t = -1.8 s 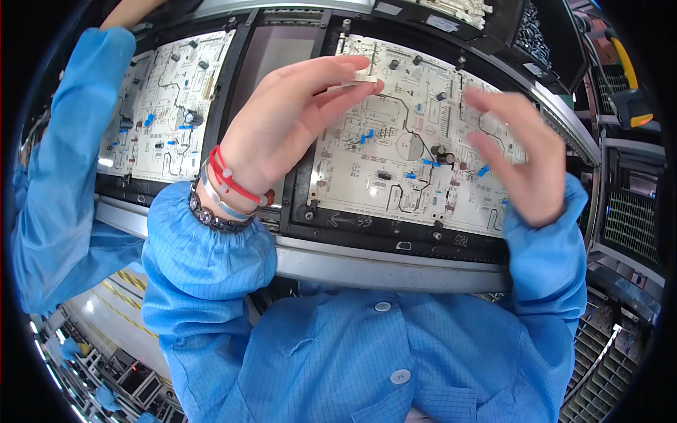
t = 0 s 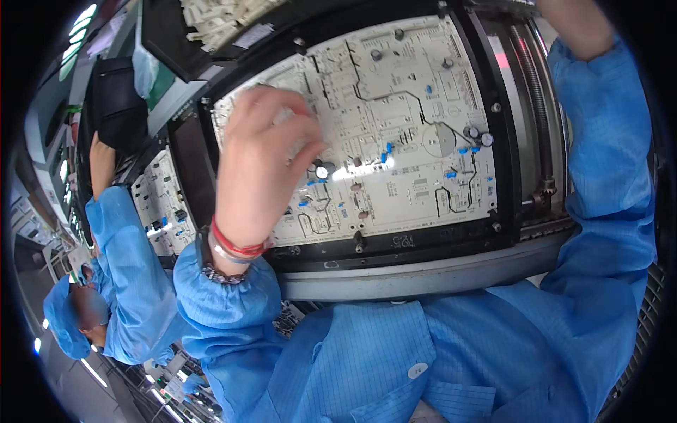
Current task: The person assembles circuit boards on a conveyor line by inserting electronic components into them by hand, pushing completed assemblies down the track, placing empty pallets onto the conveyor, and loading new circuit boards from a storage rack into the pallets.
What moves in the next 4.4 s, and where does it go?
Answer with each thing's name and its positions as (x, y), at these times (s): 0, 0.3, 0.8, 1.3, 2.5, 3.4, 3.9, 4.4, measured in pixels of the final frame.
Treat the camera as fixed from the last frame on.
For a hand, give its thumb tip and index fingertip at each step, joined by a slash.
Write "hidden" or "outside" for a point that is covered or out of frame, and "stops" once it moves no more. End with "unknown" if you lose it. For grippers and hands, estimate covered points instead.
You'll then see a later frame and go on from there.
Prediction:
white plastic connector: hidden hidden hidden hidden (371, 127) (385, 97) (413, 96) (444, 76)
small black capacitor: hidden hidden hidden (416, 196) (417, 189) (395, 189) stops
small black capacitor: hidden hidden hidden hidden hidden (531, 71) (515, 51) hidden
left hand: (309, 145)/(313, 128) (294, 90)/(290, 82) (218, 19)/outside (221, 1)/outside (365, 164)/(369, 101) (382, 134)/(399, 72) (412, 130)/(433, 63) (438, 100)/(455, 49)

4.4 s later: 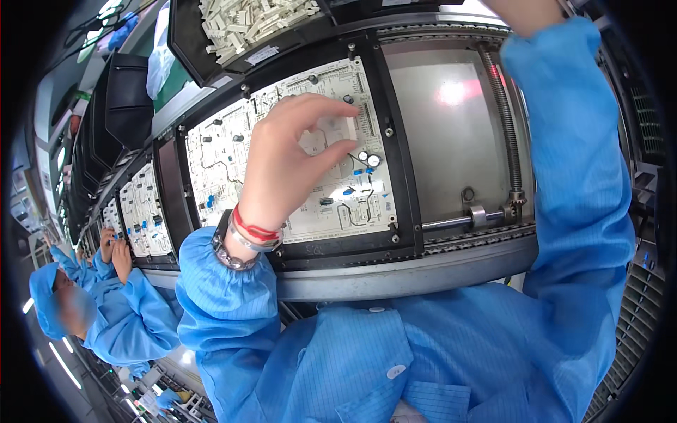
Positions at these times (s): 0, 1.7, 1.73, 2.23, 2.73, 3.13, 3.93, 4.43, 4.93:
white circuit board: (281, 159) (277, 182) (278, 146) stops
black pallet: (284, 163) (281, 189) (281, 146) stops
black pallet: hidden (313, 319) (314, 321) outside (424, 193) (522, 164) (536, 124) (524, 132) (548, 151)
white plastic connector: (351, 129) (358, 109) (358, 109) (358, 109) hidden hidden hidden hidden hidden
left hand: (344, 146)/(351, 114) (248, 322)/(249, 322) (248, 325)/(248, 325) (281, 384)/(258, 388) outside (421, 157)/(435, 147) (416, 119)/(383, 85) (425, 100)/(389, 66) (443, 117)/(400, 53)
right hand: outside (409, 137)/(423, 138) (413, 132)/(425, 134) (434, 301)/(404, 264) (608, 217)/(585, 172) (601, 118)/(583, 126) (576, 96)/(577, 86) unknown

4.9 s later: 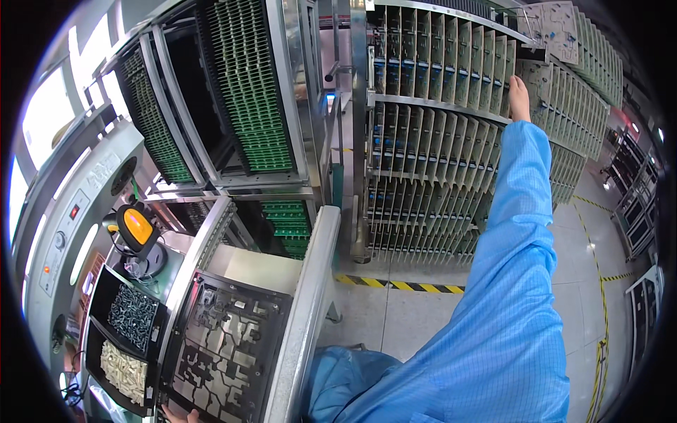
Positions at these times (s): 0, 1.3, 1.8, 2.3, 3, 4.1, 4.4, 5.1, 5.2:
black pallet: (224, 351) (221, 368) (219, 363) (237, 343) stops
white circuit board: (513, 76) (512, 128) (237, 227) (203, 230) (196, 217) (197, 216) (304, 240) (245, 330) (242, 331)
left hand: (190, 409)/(162, 399) (203, 419)/(175, 408) (220, 412)/(183, 403) outside/(179, 412) outside outside outside outside/(218, 415) outside/(219, 413)
right hand: (509, 75)/(510, 73) (547, 248)/(550, 223) (301, 224)/(292, 215) (245, 223)/(240, 212) (226, 225)/(221, 210) (238, 222)/(230, 212) (394, 197)/(369, 194) (290, 211)/(286, 213) (286, 217)/(282, 220)

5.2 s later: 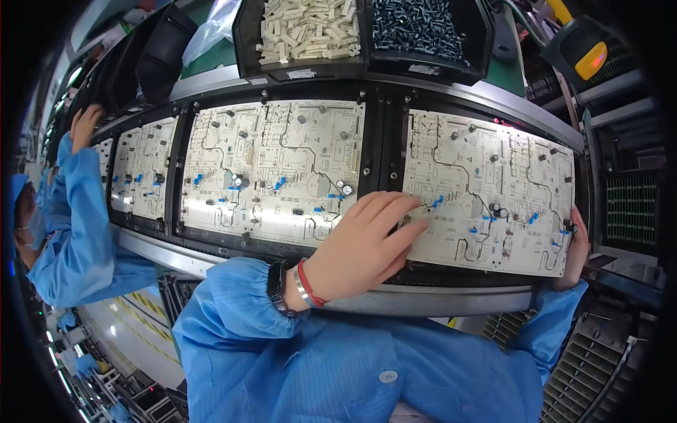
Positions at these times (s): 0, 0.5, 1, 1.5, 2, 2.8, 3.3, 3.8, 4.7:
white circuit board: (494, 195) (484, 189) (482, 184) (442, 194) stops
black pallet: hidden hidden hidden outside outside outside outside (201, 421) (227, 348)
left hand: (399, 250)/(427, 222) (406, 258)/(420, 218) (415, 264)/(423, 221) (418, 259)/(411, 234) (219, 408)/(216, 417) outside outside (198, 421)/outside (263, 308)/(211, 289)
right hand: (576, 216)/(568, 203) (555, 209)/(556, 191) (532, 225)/(535, 196) (467, 167)/(436, 144) (274, 279)/(236, 295) (271, 287)/(238, 292) (257, 283)/(241, 281) (251, 280)/(238, 271) (370, 340)/(355, 329)

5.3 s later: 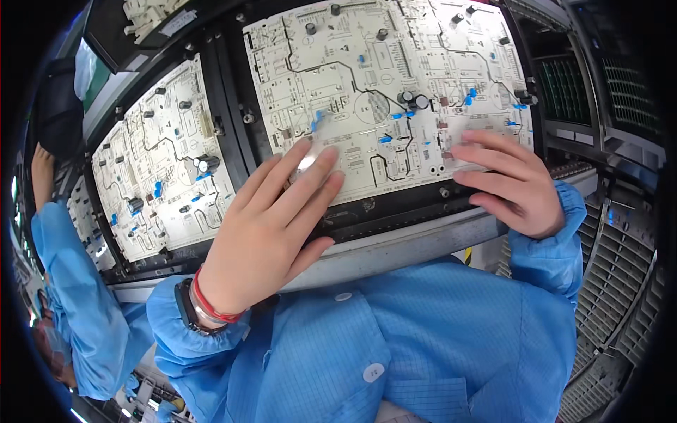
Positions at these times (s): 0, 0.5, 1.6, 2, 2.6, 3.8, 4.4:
left hand: (316, 242)/(337, 177) (297, 251)/(317, 194) (230, 153)/(269, 119) (240, 68)/(261, 31) (243, 63)/(265, 26) (424, 62)/(459, 33) (468, 75)/(487, 32)
right hand: (480, 198)/(465, 176) (462, 184)/(448, 172) (522, 188)/(514, 151) (514, 168)/(510, 153) (514, 169)/(511, 155) (544, 119)/(551, 110) (495, 12)/(504, 13)

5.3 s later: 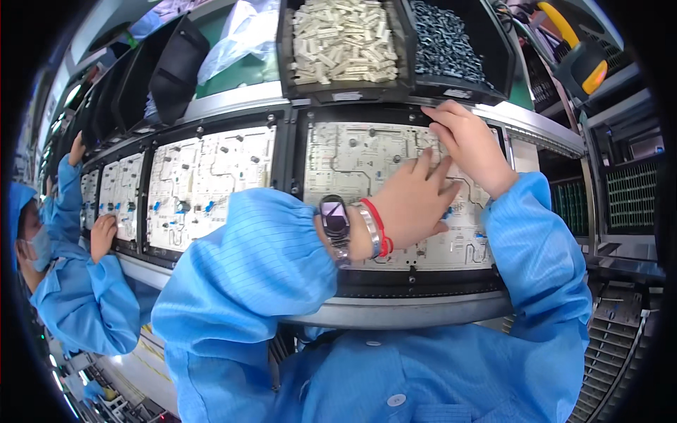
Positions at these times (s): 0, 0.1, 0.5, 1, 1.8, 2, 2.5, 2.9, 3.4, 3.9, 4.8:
white plastic connector: hidden hidden hidden hidden (335, 97) (309, 130) hidden hidden hidden hidden (289, 140)
left hand: (438, 225)/(456, 182) (437, 231)/(457, 185) (437, 213)/(447, 185) (350, 41)/(352, 39) (335, 106)/(329, 97) (313, 138)/(312, 122) (301, 143)/(306, 129) (306, 144)/(310, 130) (312, 149)/(318, 131) (318, 145)/(320, 124) (275, 148)/(284, 132)
right hand: (436, 128)/(428, 112) (431, 129)/(428, 115) (420, 129)/(421, 128) (454, 85)/(447, 70) (452, 63)/(448, 58) (459, 66)/(452, 61) (469, 50)/(469, 46) (380, 218)/(357, 218) (348, 230)/(337, 224) (344, 232)/(336, 226) (375, 324)/(373, 318)

